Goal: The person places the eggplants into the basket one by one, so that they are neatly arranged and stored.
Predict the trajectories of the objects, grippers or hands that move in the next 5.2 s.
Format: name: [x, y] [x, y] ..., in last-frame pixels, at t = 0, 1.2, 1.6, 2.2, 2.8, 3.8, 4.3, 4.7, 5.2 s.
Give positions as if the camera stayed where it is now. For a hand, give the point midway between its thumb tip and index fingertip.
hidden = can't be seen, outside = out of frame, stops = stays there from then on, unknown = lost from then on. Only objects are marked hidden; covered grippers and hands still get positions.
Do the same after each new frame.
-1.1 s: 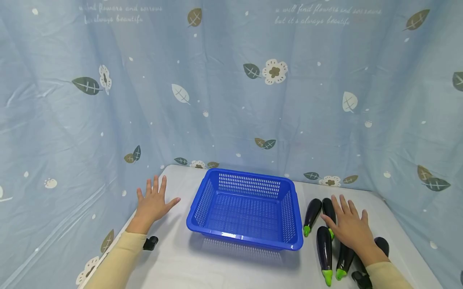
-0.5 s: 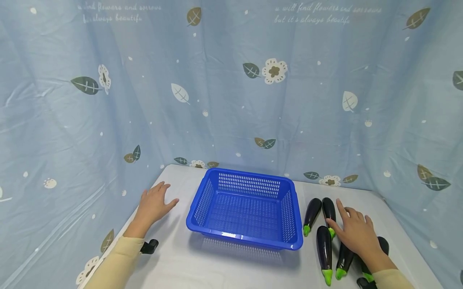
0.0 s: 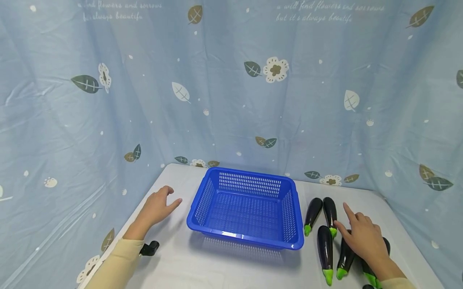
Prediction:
dark purple eggplant with green stem: [384, 248] [384, 248] [384, 248] [379, 253] [378, 252] [365, 240] [352, 232] [344, 228] [335, 222]
left hand: [173, 198] [193, 211] stops
right hand: [341, 215] [368, 233] [379, 239] [382, 250] [385, 251] [371, 233] [361, 225] [352, 221] [341, 216]

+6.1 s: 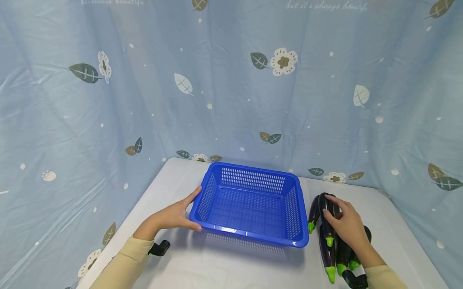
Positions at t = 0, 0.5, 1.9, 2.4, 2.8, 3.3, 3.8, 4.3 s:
dark purple eggplant with green stem: [327, 217] [319, 212] [298, 197] [289, 191] [282, 188] [274, 187] [265, 187] [257, 187]
right hand: [326, 205] [318, 200] [296, 185] [286, 178] [279, 176] [271, 175] [262, 175] [254, 175]

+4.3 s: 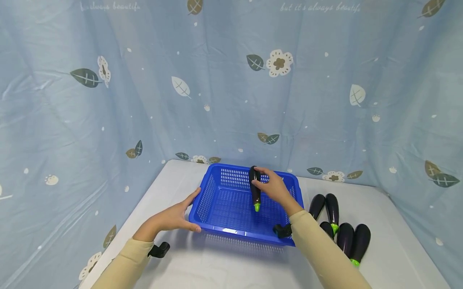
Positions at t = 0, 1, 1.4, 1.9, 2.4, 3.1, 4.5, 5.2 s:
dark purple eggplant with green stem: [255, 187] [238, 190] [234, 194] [231, 198] [227, 201] [222, 203] [218, 204] [218, 204]
right hand: [253, 176] [233, 179] [228, 184] [224, 187] [219, 190] [217, 194] [221, 196] [228, 194]

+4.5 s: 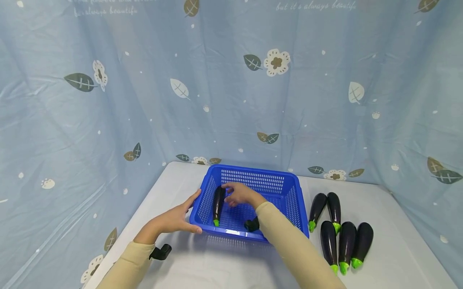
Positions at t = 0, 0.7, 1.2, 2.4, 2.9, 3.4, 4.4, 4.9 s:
right hand: [221, 196] [228, 194] [232, 193] [251, 189] [259, 186] [270, 183] [287, 186] [297, 190]

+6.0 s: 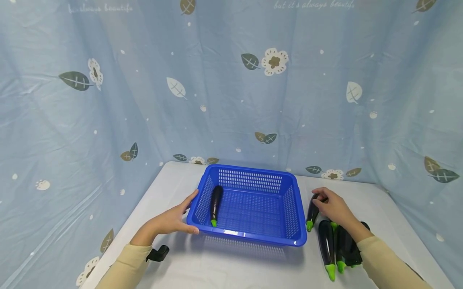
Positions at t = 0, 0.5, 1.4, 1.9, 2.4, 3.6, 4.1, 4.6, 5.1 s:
right hand: [314, 199] [327, 203] [344, 212] [354, 219] [364, 226] [357, 230] [360, 230] [362, 224] [359, 218]

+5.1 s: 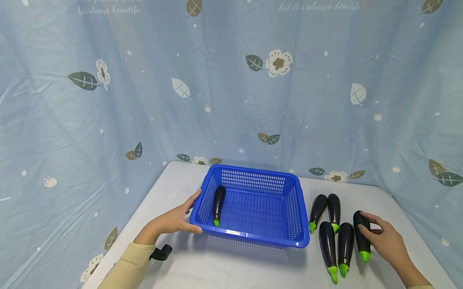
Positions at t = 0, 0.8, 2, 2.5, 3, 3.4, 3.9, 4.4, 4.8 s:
dark purple eggplant with green stem: [362, 234] [348, 225] [327, 214] [320, 209] [314, 206] [309, 202] [298, 196] [288, 189] [280, 187]
right hand: [362, 220] [348, 212] [325, 202] [318, 197] [313, 192] [307, 188] [296, 183] [285, 176] [277, 175]

